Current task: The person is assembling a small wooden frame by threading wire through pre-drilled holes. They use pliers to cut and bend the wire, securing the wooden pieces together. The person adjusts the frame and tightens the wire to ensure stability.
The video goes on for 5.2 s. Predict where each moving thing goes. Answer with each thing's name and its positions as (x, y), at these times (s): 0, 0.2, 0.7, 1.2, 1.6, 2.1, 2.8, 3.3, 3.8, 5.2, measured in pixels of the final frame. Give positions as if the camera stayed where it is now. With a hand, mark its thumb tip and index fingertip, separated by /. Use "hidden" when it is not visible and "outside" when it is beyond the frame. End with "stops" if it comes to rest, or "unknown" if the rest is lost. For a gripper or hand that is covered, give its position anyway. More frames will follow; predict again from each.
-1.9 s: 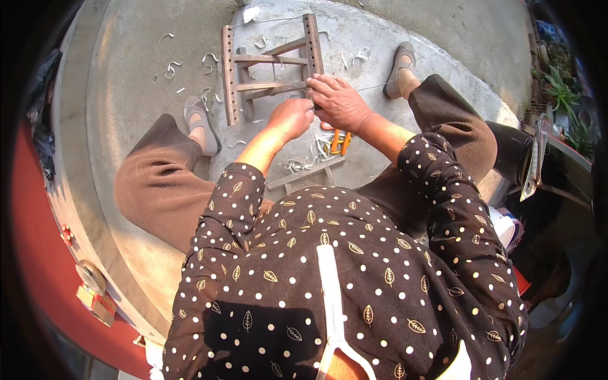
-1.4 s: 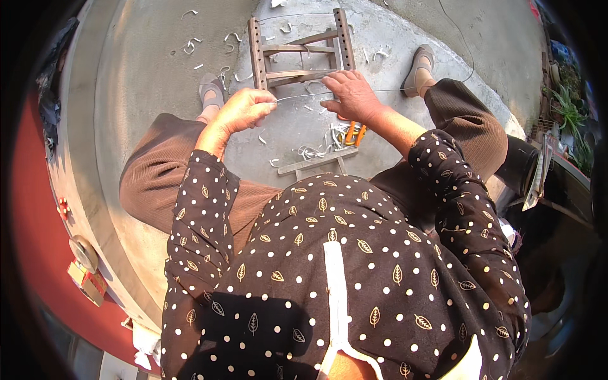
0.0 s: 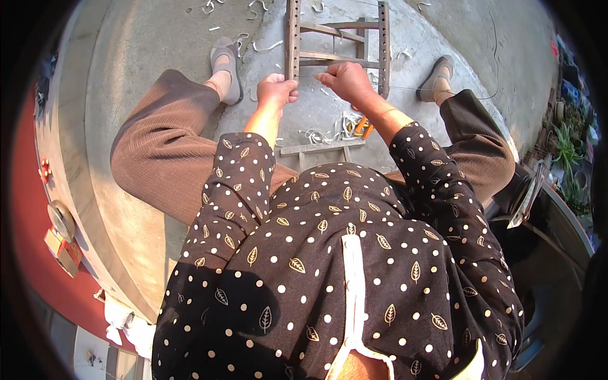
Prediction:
left hand: (295, 83)/(291, 81) (296, 83)/(291, 82) (296, 81)/(294, 82) (285, 75)/(290, 77) (285, 75)/(289, 76) (285, 73)/(290, 75) (286, 75)/(293, 76) (286, 72)/(291, 74) (320, 56)/(306, 45) (367, 88)/(360, 79)
right hand: (317, 79)/(327, 80) (315, 79)/(326, 82) (306, 80)/(315, 83) (307, 83)/(316, 84) (391, 85)/(387, 97) (393, 81)/(387, 83) (391, 78)/(388, 79) (388, 77)/(384, 76) (386, 76)/(382, 75) (380, 82)/(376, 79)

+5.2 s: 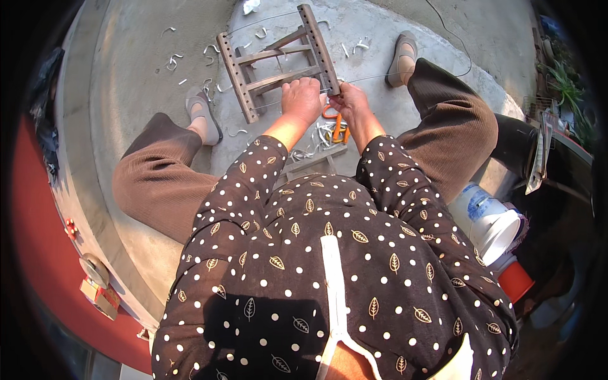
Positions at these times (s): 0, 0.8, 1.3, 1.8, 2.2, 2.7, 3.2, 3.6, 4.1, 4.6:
left hand: (323, 96)/(313, 89) (241, 93)/(227, 83) (247, 112)/(251, 100) (248, 114)/(251, 113) (248, 113)/(248, 112) (247, 113)/(248, 110) (251, 117)/(252, 113) stops
right hand: (338, 84)/(335, 83) (344, 80)/(338, 84) (330, 82)/(335, 90) (329, 81)/(335, 90) (323, 86)/(331, 94) (310, 97)/(325, 76) (279, 109)/(270, 79) (277, 96)/(271, 81) (267, 101)/(257, 81) (295, 101)/(277, 73)

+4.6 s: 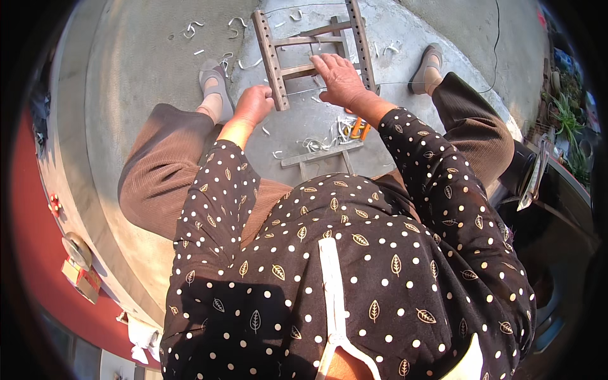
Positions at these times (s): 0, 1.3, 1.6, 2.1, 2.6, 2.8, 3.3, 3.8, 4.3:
small wooden folding stool frame: (314, 52) (317, 62) (322, 64) (324, 67) (322, 68) (322, 68) (330, 73) (307, 52) (308, 53)
long thin metal wire: (393, 84) (397, 71) (403, 70) (406, 69) (402, 70) (402, 70) (405, 53) (336, 20) outside
left hand: (268, 102)/(270, 100) (287, 118)/(284, 119) (294, 119)/(292, 118) (300, 119)/(298, 118) (295, 127)/(298, 120) (261, 85)/(258, 83) (269, 72)/(264, 63) (279, 103)/(277, 102) (261, 73)/(259, 79)
right hand: (322, 92)/(310, 60) (323, 122)/(333, 112) (297, 129)/(304, 124) (309, 124)/(311, 125) (305, 120)/(307, 122) (306, 122)/(308, 125) (321, 132)/(324, 135) (360, 83)/(359, 70) (372, 91)/(372, 90)

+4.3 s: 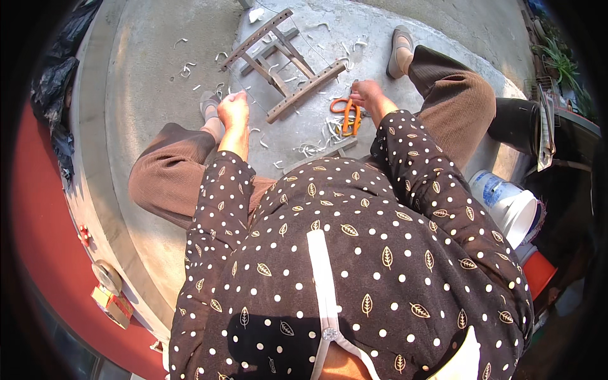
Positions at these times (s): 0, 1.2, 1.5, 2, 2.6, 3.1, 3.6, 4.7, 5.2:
left hand: (244, 91)/(244, 97) (136, 57)/(143, 60) (130, 54)/(141, 56) (130, 54)/(137, 55) (135, 52)/(143, 55) (165, 36)/(172, 39) (293, 43)/(288, 49) (295, 26)/(306, 48) (293, 23)/(302, 43)
right hand: (351, 86)/(352, 85) (363, 7)/outside (363, 5)/outside (367, 7)/outside (365, 6)/outside (339, 18)/(356, 7) (313, 61)/(329, 58) (322, 73)/(323, 75) (323, 73)/(322, 74)

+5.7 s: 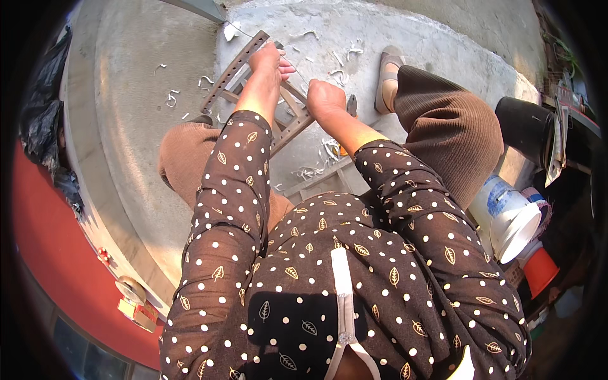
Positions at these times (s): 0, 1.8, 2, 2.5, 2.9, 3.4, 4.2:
small wooden folding stool frame: (258, 89) (268, 93) stops
left hand: (270, 42)/(281, 55) (262, 148)/(263, 143) (263, 148)/(264, 143) (266, 144)/(270, 144) (268, 143)/(271, 144) (259, 138)/(269, 143) (199, 99)/(207, 105)
right hand: (314, 92)/(314, 94) (335, 35)/(337, 9) (333, 37)/(335, 11) (329, 46)/(331, 17) (326, 48)/(329, 20) (326, 53)/(327, 27) (316, 61)/(317, 29)

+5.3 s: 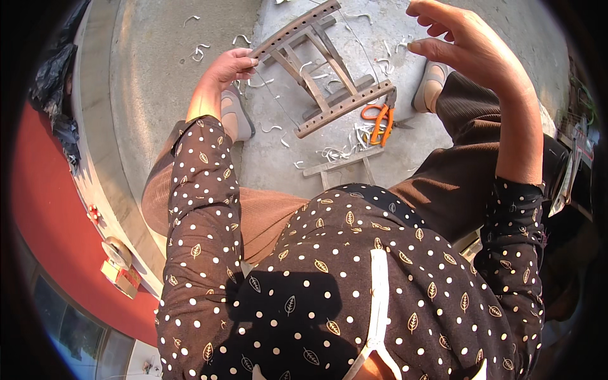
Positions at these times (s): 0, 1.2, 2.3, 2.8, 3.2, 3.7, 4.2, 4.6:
small wooden folding stool frame: (319, 68) (316, 81) (312, 79) (311, 83) (318, 86) stops
long thin metal wire: (357, 40) (354, 57) (349, 53) (348, 55) (357, 59) stops
left hand: (255, 59)/(258, 56) (255, 77)/(252, 64) (256, 70)/(247, 60) (254, 69)/(246, 61) (265, 84)/(260, 80) (264, 80)/(267, 82) (257, 71)/(259, 76) (258, 71)/(254, 73)
right hand: (416, 49)/(415, 14) (400, 49)/(397, 18) (393, 52)/(391, 21) (399, 57)/(397, 25) (395, 51)/(394, 20) (391, 49)/(389, 17) (401, 56)/(400, 24) (405, 61)/(404, 28)

